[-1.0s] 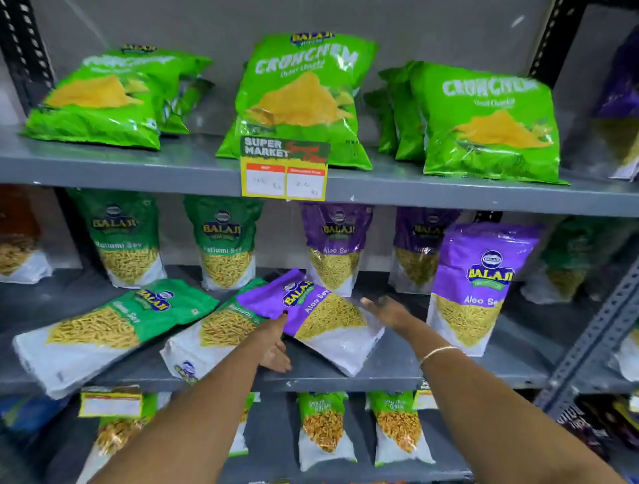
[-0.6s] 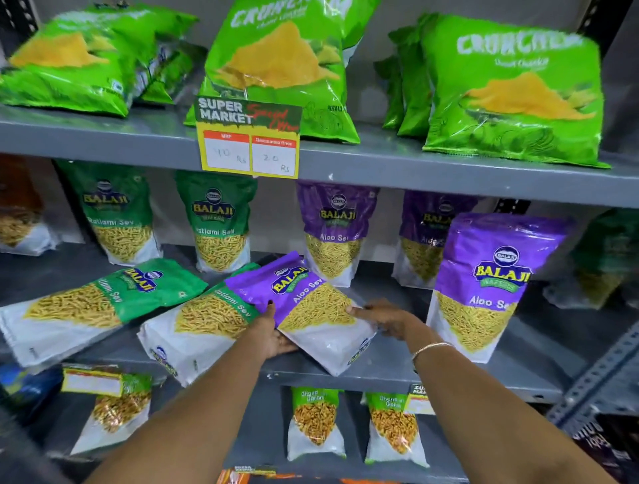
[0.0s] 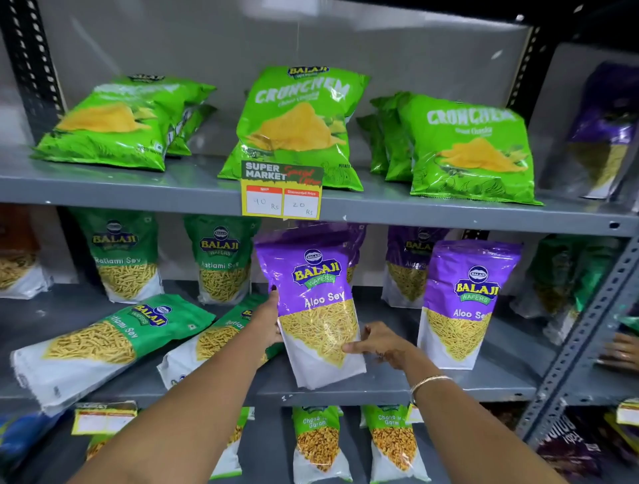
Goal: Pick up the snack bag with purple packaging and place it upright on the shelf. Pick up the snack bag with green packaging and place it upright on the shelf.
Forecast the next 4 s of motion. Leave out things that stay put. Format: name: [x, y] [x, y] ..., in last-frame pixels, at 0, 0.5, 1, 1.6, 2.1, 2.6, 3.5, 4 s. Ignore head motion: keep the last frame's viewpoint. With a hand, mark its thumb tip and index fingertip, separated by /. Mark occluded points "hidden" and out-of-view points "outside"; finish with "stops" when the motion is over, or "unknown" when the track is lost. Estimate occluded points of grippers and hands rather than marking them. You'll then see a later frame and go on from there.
purple Balaji Aloo Sev bag: [315, 306] [356, 302] stops
green Balaji Ratlami Sev bag: [217, 340] [217, 340] [217, 340] [206, 346] [212, 313] [231, 296] [226, 301] [216, 300]
left hand: [278, 288]/[290, 303] [318, 284]/[329, 297] [287, 296]/[290, 307] [190, 351]/[180, 360] [186, 370]/[196, 344] [209, 351]/[201, 315] [201, 359]/[190, 322] [63, 329]/[65, 346]
right hand: [343, 349]/[363, 342] [359, 357]/[380, 337] [359, 355]/[382, 344] [208, 363]/[218, 377] [213, 370]/[218, 358] [227, 354]/[263, 317] [232, 358]/[265, 329] [73, 357]/[77, 381]

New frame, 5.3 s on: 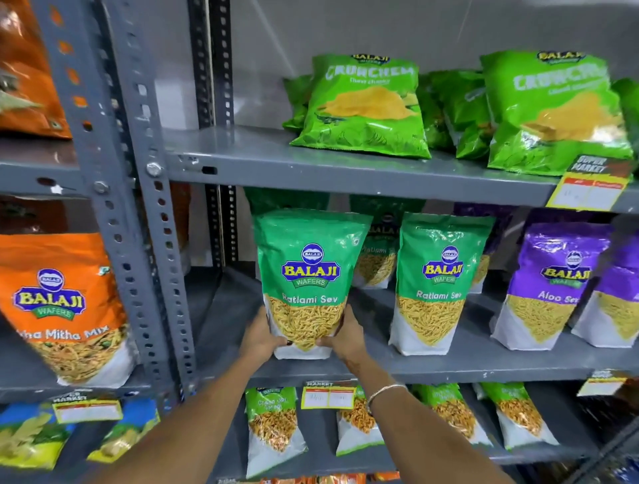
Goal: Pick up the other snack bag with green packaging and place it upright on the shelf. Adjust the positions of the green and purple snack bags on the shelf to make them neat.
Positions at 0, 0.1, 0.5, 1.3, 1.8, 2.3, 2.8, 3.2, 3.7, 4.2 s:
purple Balaji Aloo Sev bag: [547, 288] [547, 288] [547, 288] [547, 288] [547, 288] [547, 288] [547, 288] [541, 288] [521, 289] [512, 288]
green Balaji Ratlami Sev bag: [435, 285] [435, 285] [435, 285] [440, 284] [428, 286] [405, 286] [414, 285] stops
green Balaji Ratlami Sev bag: [309, 285] [309, 287] [303, 287] [294, 284] [283, 286] stops
left hand: [286, 341]/[273, 311] [285, 343]/[272, 313] [280, 342]/[270, 320] [295, 326]/[253, 283] [418, 326]/[394, 314] [393, 322]/[374, 312] [415, 316]/[382, 275] [514, 310]/[482, 281] [514, 325]/[489, 310] [509, 319]/[484, 305]
right hand: [316, 343]/[337, 312] [316, 343]/[336, 314] [306, 344]/[325, 319] [379, 336]/[410, 324] [438, 340]/[443, 327] [415, 337]/[423, 323] [464, 335]/[493, 315] [551, 321]/[582, 307] [539, 338]/[551, 321] [529, 336]/[543, 321]

